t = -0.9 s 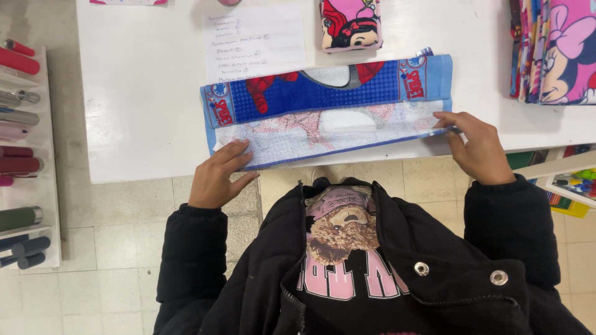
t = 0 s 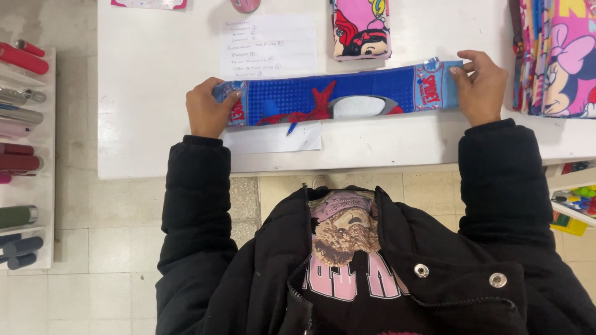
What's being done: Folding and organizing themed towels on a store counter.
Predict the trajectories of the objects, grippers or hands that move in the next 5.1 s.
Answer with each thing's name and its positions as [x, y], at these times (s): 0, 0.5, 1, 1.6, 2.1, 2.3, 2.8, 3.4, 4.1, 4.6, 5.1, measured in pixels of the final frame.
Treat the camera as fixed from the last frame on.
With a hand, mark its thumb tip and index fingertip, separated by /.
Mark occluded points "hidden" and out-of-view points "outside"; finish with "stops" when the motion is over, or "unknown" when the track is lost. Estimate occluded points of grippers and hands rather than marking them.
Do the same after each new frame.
blue and red Spider-Man towel: [340, 96] [340, 96] [362, 84] [378, 94] [372, 100] [372, 93] [376, 61] [383, 33] outside outside outside
left hand: [239, 92]/[229, 89] [242, 116]/[213, 96] [308, 89]/[298, 80] [330, 119]/[341, 100] [365, 138]/[365, 105] [386, 130]/[388, 78] [364, 58]/[376, 38] [363, 10]/[392, 19] outside outside outside
right hand: [453, 68]/[459, 55] [359, 134]/[361, 98] [339, 143]/[359, 68] [418, 98]/[428, 84] [405, 112]/[427, 111] [406, 104]/[403, 102] [399, 55]/[417, 26] [399, 50]/[392, 31] outside outside outside

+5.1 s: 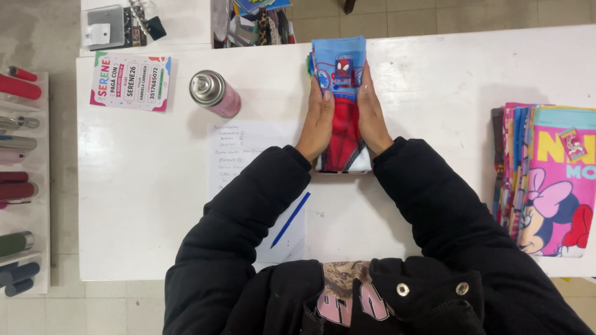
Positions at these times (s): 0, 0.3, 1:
blue and red Spider-Man towel: [342, 105] [341, 108] [333, 140]
left hand: [325, 93]/[314, 75] [336, 119]/[312, 84] [352, 205]/[332, 159]
right hand: [365, 85]/[365, 60] [359, 90]/[373, 58] [341, 183]/[343, 147]

